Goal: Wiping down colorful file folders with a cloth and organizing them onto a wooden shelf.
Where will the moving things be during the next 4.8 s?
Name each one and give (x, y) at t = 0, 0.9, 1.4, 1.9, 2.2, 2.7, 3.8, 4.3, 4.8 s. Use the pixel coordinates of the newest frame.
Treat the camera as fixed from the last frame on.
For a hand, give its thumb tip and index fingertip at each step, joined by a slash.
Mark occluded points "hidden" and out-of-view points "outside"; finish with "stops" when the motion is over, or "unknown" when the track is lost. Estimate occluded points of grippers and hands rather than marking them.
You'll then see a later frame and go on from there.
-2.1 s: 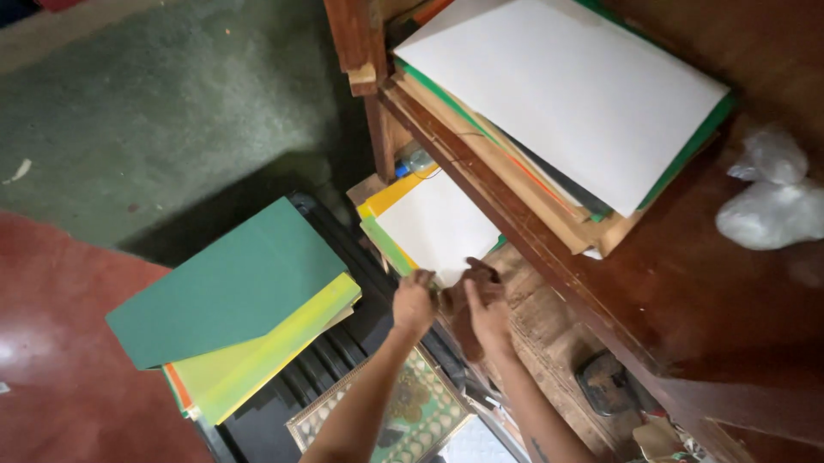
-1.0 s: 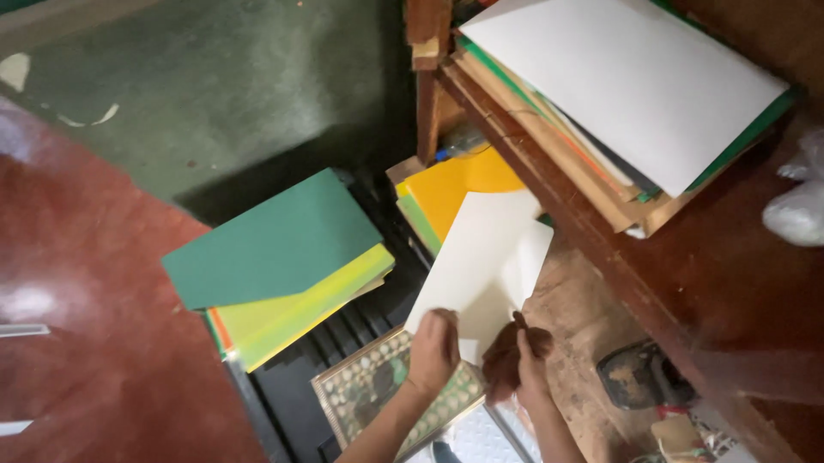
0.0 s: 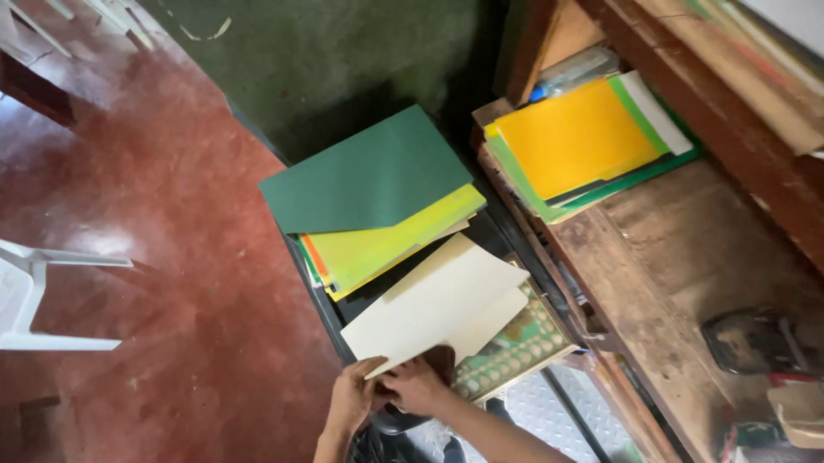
brown cloth: (431, 368) (416, 337) (475, 305) (532, 338) (609, 299) (514, 346) (543, 372) outside outside
white folder with printed pink cover: (435, 306) (446, 323) (432, 332) (449, 344) (488, 305) (469, 349) (463, 336) (629, 198) outside
left hand: (376, 370)/(386, 354) (425, 390)/(404, 359) (434, 399)/(395, 350) (390, 345)/(372, 302) (392, 339)/(401, 326) (431, 420)/(439, 380) (433, 399)/(440, 374) (466, 259)/(510, 233) outside
right hand: (387, 401)/(376, 372) (412, 355)/(396, 327) (461, 331)/(455, 296) (542, 334)/(553, 313) (624, 296)/(624, 283) (487, 363)/(471, 336) (551, 396)/(524, 353) outside outside

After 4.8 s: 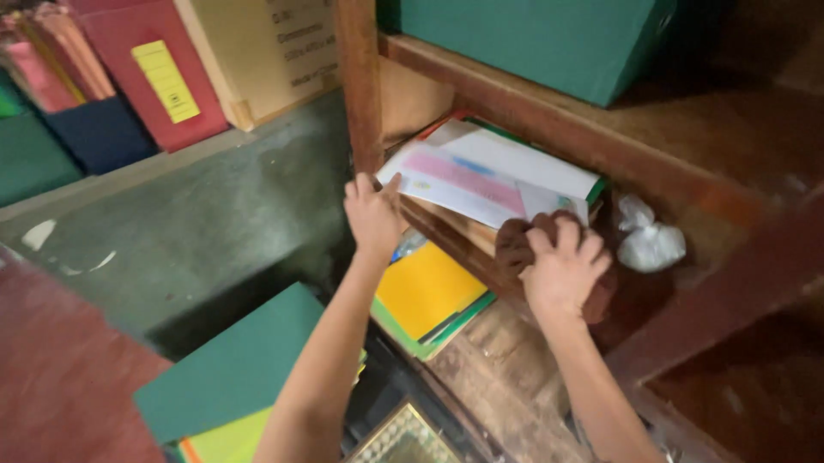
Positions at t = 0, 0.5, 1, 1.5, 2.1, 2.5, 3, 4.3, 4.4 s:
brown cloth: (547, 257) (509, 225) (477, 250) (448, 374) (456, 390) (464, 374) (486, 434) (396, 395) (381, 413)
white folder with printed pink cover: (479, 186) (491, 168) (499, 186) stops
yellow plastic folder: (427, 289) (427, 289) (427, 289) (427, 289) (413, 293) (428, 291) (444, 351) outside outside
lime green folder with black spine: hidden hidden hidden hidden hidden hidden (445, 287) outside outside
plain white folder: hidden hidden hidden hidden hidden hidden (439, 277) outside outside
left hand: (394, 196)/(398, 171) (444, 174)/(412, 170) (375, 251)/(351, 241) (400, 346)/(386, 346) (413, 333)/(402, 343) (426, 331)/(417, 340) (414, 433)/(409, 417) outside outside
right hand: (527, 269)/(531, 235) (502, 226)/(496, 203) (480, 273)/(451, 227) (455, 364)/(451, 342) (466, 366)/(466, 366) (480, 340)/(462, 353) (486, 378)/(477, 377) (380, 409)/(373, 394) (366, 428)/(362, 393)

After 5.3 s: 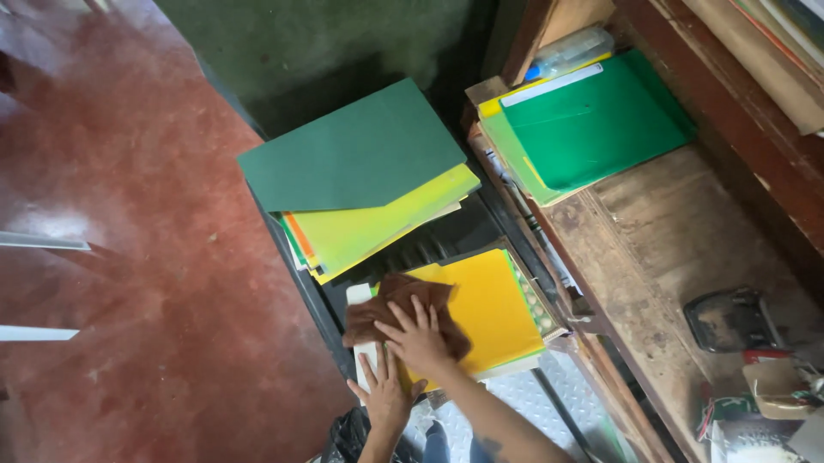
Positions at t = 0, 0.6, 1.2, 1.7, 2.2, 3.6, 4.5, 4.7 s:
brown cloth: (402, 315) (452, 357) (476, 366) (516, 365) (436, 362) (669, 325) outside outside
yellow plastic folder: (474, 311) (487, 333) (489, 337) (469, 325) (459, 326) (682, 218) outside outside
left hand: (426, 385)/(389, 348) (419, 389)/(390, 351) (419, 371)/(402, 360) (415, 365)/(415, 358) (402, 372)/(402, 360) (563, 317)/(544, 300) outside outside
right hand: (388, 341)/(378, 317) (436, 423)/(421, 369) (502, 388)/(473, 373) (525, 338)/(545, 323) (413, 409)/(413, 367) (719, 287)/(749, 264) outside outside

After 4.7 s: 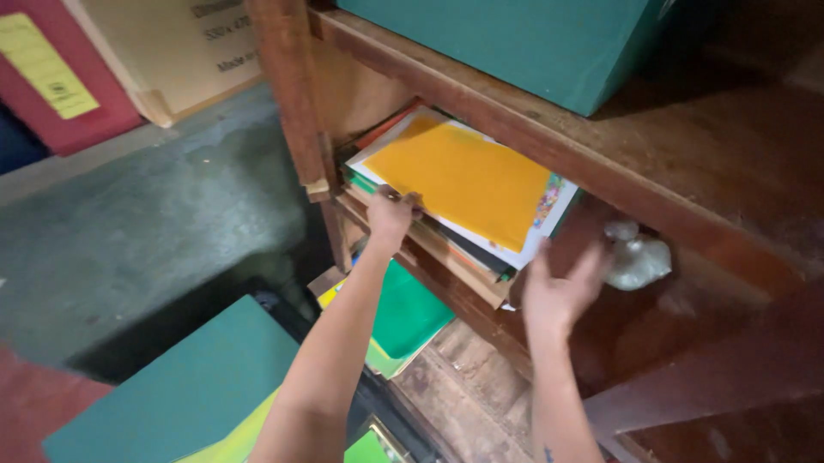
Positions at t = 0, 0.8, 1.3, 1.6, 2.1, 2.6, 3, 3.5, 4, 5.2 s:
brown cloth: (569, 251) (481, 198) (355, 438) outside outside outside outside outside outside outside
yellow plastic folder: (461, 180) (448, 240) stops
lime green folder with black spine: (368, 450) (368, 450) outside outside outside outside outside outside outside outside
left hand: (414, 192)/(408, 190) (279, 390)/(267, 368) outside outside outside outside outside outside outside outside
right hand: (539, 242)/(587, 229) (494, 216)/(504, 207) outside/(374, 436) outside outside outside outside outside outside outside

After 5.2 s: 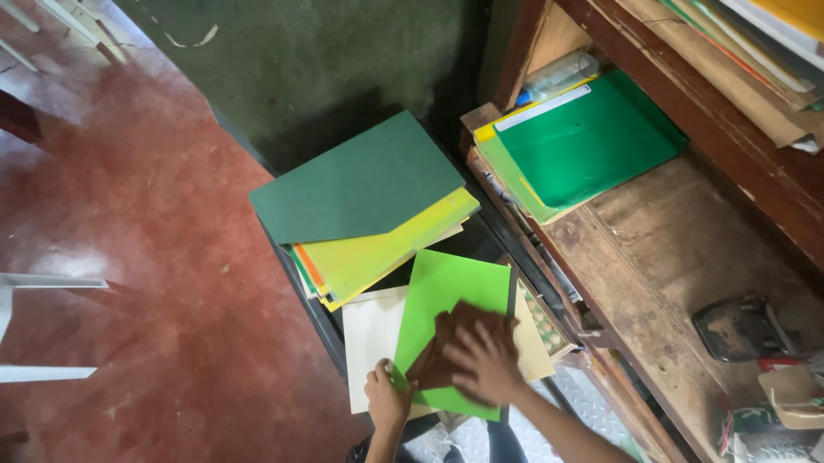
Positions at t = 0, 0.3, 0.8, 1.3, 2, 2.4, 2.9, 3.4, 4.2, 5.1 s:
brown cloth: (461, 343) (448, 287) (487, 326) (578, 336) (715, 285) outside outside (762, 28) hidden (403, 350)
lime green folder with black spine: (453, 332) (450, 331) (453, 339) (510, 424) outside outside outside outside outside outside
plain white folder: (373, 341) (373, 341) (373, 341) (373, 341) (373, 341) (373, 341) hidden hidden (427, 342) (438, 345)
left hand: (415, 383)/(385, 360) (423, 387)/(381, 359) (421, 386)/(392, 372) (438, 357)/(433, 335) (445, 170)/(372, 109) (625, 68)/(582, 64) outside (659, 9)/outside (380, 325)/(359, 307) (372, 382)/(344, 348)
right hand: (451, 371)/(444, 340) (412, 316)/(424, 283) (475, 365)/(475, 336) (592, 316)/(583, 301) (730, 247)/(759, 219) outside outside (699, 57)/(718, 1) unknown

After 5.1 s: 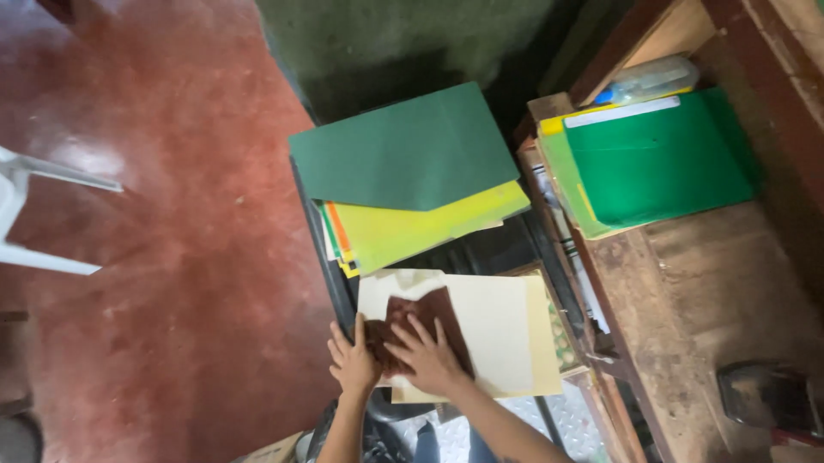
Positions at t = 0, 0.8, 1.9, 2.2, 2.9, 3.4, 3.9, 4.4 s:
brown cloth: (418, 332) (512, 326) (678, 403) (589, 394) (593, 390) (597, 387) (439, 350) (574, 342)
plain white folder: (451, 332) (442, 350) (535, 353) (495, 339) (477, 344) (477, 345) (481, 358) (506, 352)
left hand: (380, 354)/(359, 315) (380, 359)/(357, 335) (512, 350)/(530, 351) (449, 368)/(463, 368) (454, 346)/(431, 318) (407, 307)/(385, 296) (390, 348)/(383, 352) (445, 345)/(442, 338)
right hand: (410, 363)/(393, 336) (493, 344)/(499, 314) (712, 410)/(686, 379) (579, 395)/(586, 374) (529, 385)/(532, 369) (575, 401)/(590, 387) (449, 378)/(431, 348) (559, 362)/(575, 333)

